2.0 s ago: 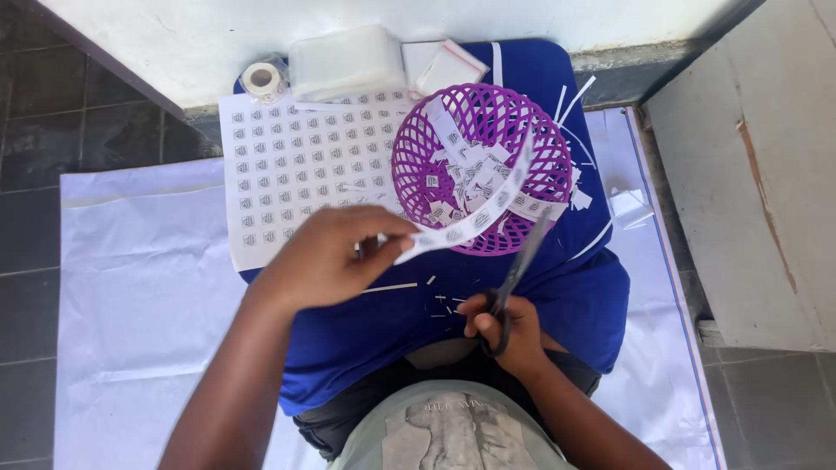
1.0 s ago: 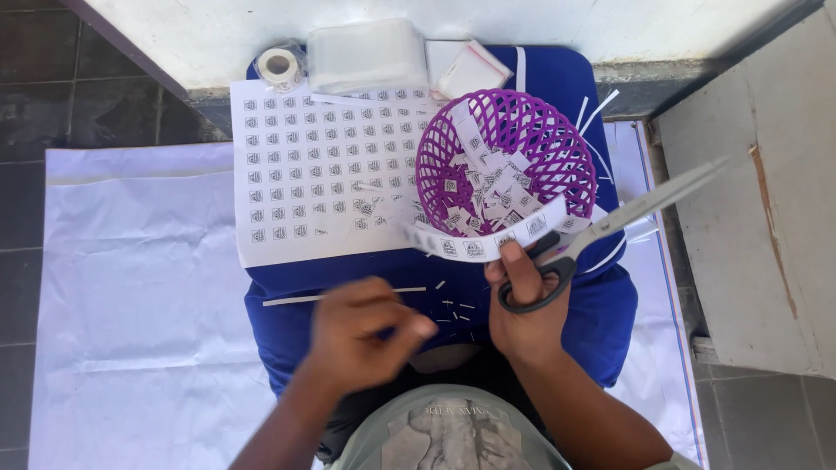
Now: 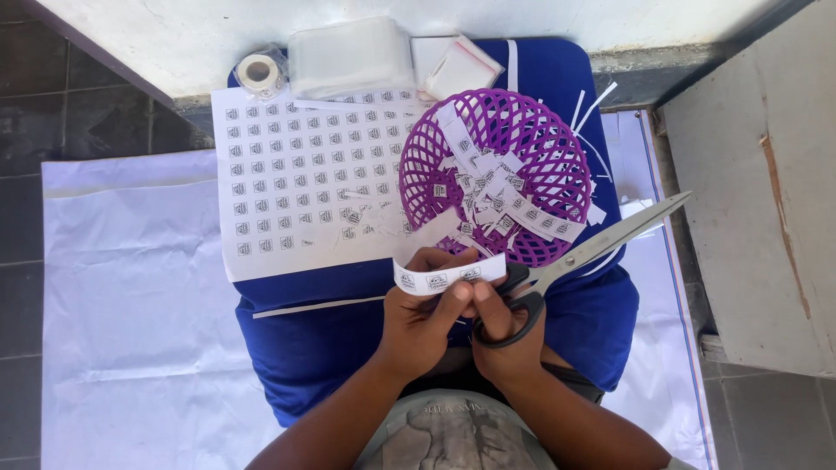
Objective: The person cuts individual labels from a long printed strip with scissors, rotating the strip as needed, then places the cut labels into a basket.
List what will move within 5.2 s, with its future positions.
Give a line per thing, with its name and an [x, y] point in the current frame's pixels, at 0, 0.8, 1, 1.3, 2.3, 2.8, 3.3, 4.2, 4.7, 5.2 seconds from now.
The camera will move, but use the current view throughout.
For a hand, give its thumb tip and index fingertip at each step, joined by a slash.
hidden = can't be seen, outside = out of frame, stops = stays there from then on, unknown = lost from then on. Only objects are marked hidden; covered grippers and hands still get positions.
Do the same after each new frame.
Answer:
black-handled scissors: [555, 270] [479, 295] [486, 294] [485, 293] [488, 293] [487, 294] [548, 288] [566, 272] [492, 301] [483, 317]
long printed label strip: [415, 279] [379, 237] [386, 236] [402, 240] [407, 243] [405, 244] [442, 216] [492, 254] [448, 226] [444, 212]
left hand: [468, 287]/[475, 264] [438, 239]/[434, 212] [444, 239]/[447, 221] [453, 243]/[461, 232] [458, 246]/[465, 240] [455, 244]/[465, 240] [458, 263]/[475, 257] [469, 275]/[480, 272] [458, 232]/[470, 250] [440, 214]/[463, 194]
right hand: [480, 280]/[476, 288] [455, 355]/[451, 339] [460, 351]/[459, 339] [463, 348]/[463, 341] [465, 351]/[475, 351] [466, 348]/[475, 352] [498, 337]/[493, 333] [495, 304]/[504, 301] [458, 345]/[462, 338] [452, 358]/[458, 354]

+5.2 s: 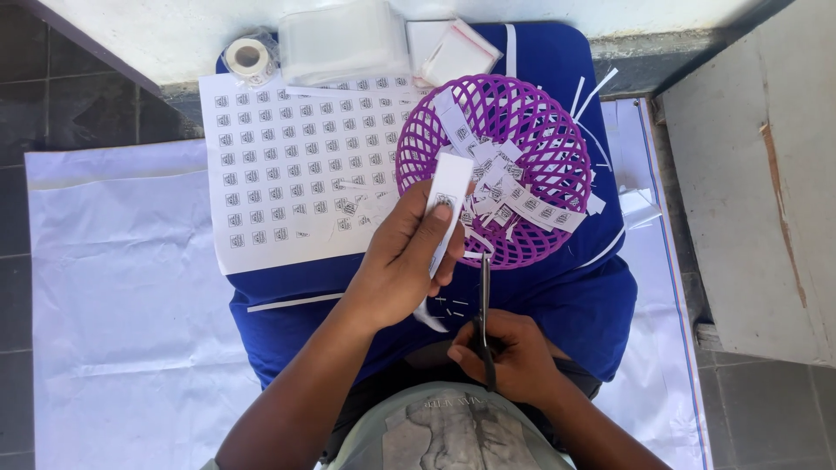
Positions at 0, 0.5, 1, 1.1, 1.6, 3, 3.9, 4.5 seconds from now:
black-handled scissors: [485, 313] [518, 300] [518, 306] [518, 306] [520, 308] [513, 275] [505, 277] [486, 310]
long printed label strip: [445, 209] [453, 231] [457, 249] [458, 249] [458, 250] [454, 260] [419, 228] [403, 216]
left hand: [442, 211]/[465, 189] [465, 234]/[465, 239] [480, 252]/[488, 256] [482, 250]/[485, 261] [486, 252]/[488, 258] [440, 231]/[449, 198] [407, 222]/[419, 194] [403, 222]/[429, 184]
right hand: [454, 356]/[459, 352] [500, 358]/[510, 343] [513, 368]/[515, 358] [514, 369]/[517, 359] [512, 373]/[520, 365] [467, 321]/[468, 315] [462, 328]/[465, 325] [456, 374]/[467, 355]

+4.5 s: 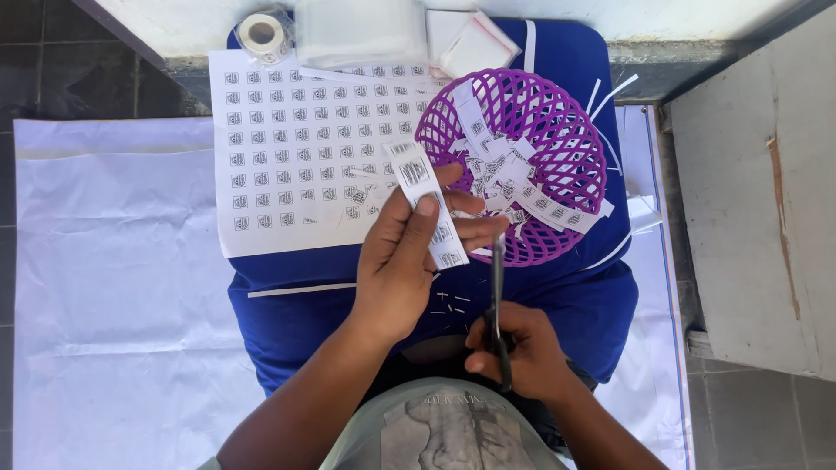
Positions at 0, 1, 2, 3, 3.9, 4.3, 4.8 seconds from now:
black-handled scissors: [496, 303] [494, 314] [492, 313] [509, 316] [517, 319] [517, 319] [513, 313]
long printed label strip: [426, 202] [454, 203] [457, 206] [476, 204] [491, 212] [492, 218] [484, 221]
left hand: [426, 208]/[454, 171] [468, 218]/[485, 161] [460, 220]/[489, 165] [484, 267]/[474, 227] [499, 278]/[494, 248] [500, 282]/[496, 250] [485, 254]/[478, 227]
right hand: [463, 366]/[474, 347] [488, 394]/[487, 373] [483, 398]/[489, 379] [487, 387]/[496, 361] [500, 390]/[501, 364] [501, 394]/[505, 369] [492, 394]/[501, 367]

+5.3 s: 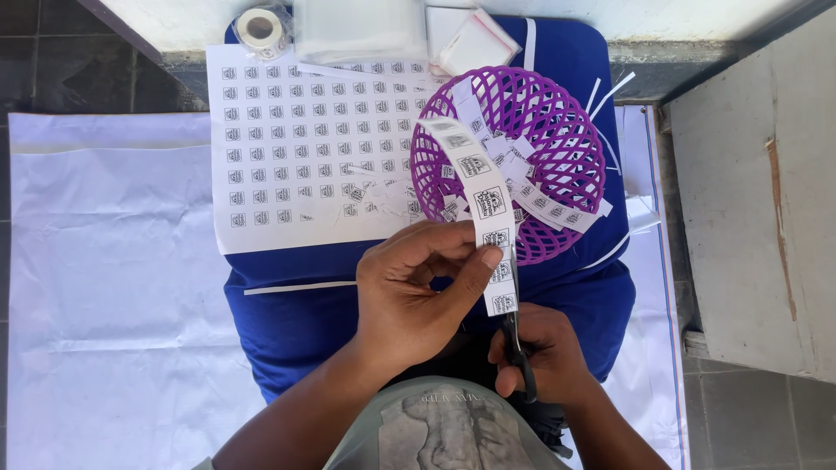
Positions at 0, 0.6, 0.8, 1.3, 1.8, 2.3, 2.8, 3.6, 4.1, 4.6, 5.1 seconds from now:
black-handled scissors: [515, 313] [515, 319] [515, 319] [510, 312] [517, 318] [517, 316] [514, 317] [517, 330] [518, 328] [512, 321] [507, 316]
long printed label strip: [490, 209] [496, 223] [493, 224] [490, 220] [490, 218] [493, 222] [483, 210] [487, 222] [491, 229] [475, 225] [474, 221]
left hand: [491, 259]/[486, 237] [497, 272]/[491, 239] [493, 271]/[485, 235] [484, 260]/[483, 229] [493, 264]/[486, 244] [496, 269]/[489, 248] [484, 258]/[474, 239] [488, 262]/[478, 247] [494, 271]/[488, 251] [480, 257]/[473, 238] [475, 257]/[468, 238]

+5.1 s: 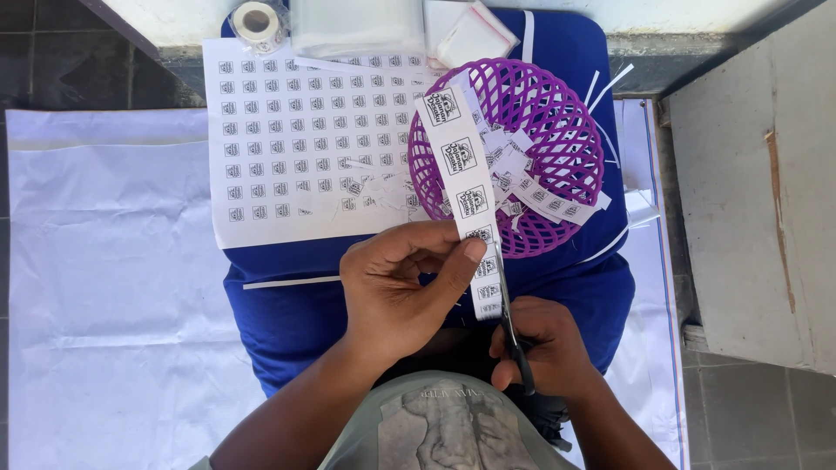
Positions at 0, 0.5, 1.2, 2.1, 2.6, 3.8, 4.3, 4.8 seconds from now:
long printed label strip: [473, 215] [480, 222] [473, 222] [478, 229] [485, 235] [494, 240] [481, 241] [488, 254]
left hand: [474, 252]/[467, 233] [482, 262]/[473, 241] [475, 255]/[467, 240] [477, 251]/[471, 248] [484, 262]/[478, 258] [493, 273]/[484, 275] [477, 250]/[471, 249] [486, 258]/[477, 265]

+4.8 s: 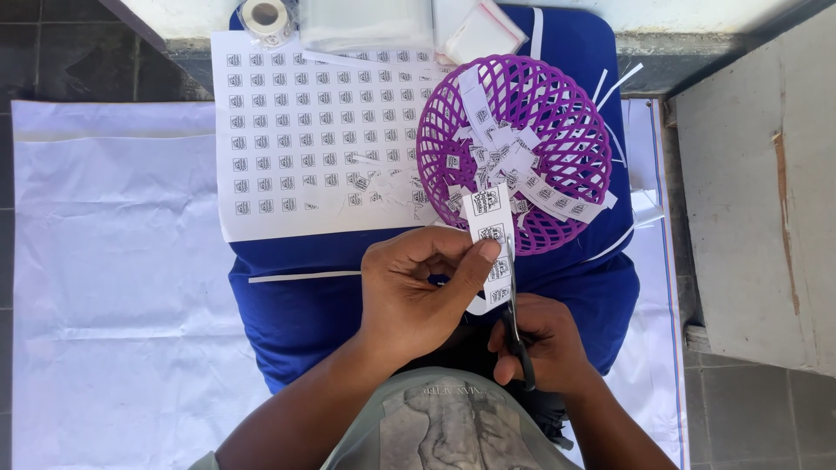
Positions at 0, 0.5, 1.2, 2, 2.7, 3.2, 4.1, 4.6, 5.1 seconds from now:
black-handled scissors: [513, 307] [515, 307] [522, 304] [516, 305] [505, 310] [454, 271] [530, 272] [552, 271] [562, 249]
long printed label strip: [492, 251] [497, 255] [503, 269] [499, 270] [486, 267] [428, 225] [432, 230] [450, 232] [429, 233]
left hand: [491, 255]/[480, 262] [493, 263]/[484, 272] [501, 278]/[496, 279] [493, 254]/[480, 266] [480, 251]/[468, 264] [416, 192]/[418, 207] [416, 210]/[409, 185] [453, 232]/[425, 191] [393, 216]/[353, 182]
right hand: [490, 381]/[498, 352] [495, 382]/[500, 352] [500, 378]/[497, 342] [499, 382]/[502, 351] [483, 366]/[490, 342] [429, 314]/[448, 311] [480, 326]/[481, 321] [488, 302]/[494, 273] [512, 289]/[515, 281]

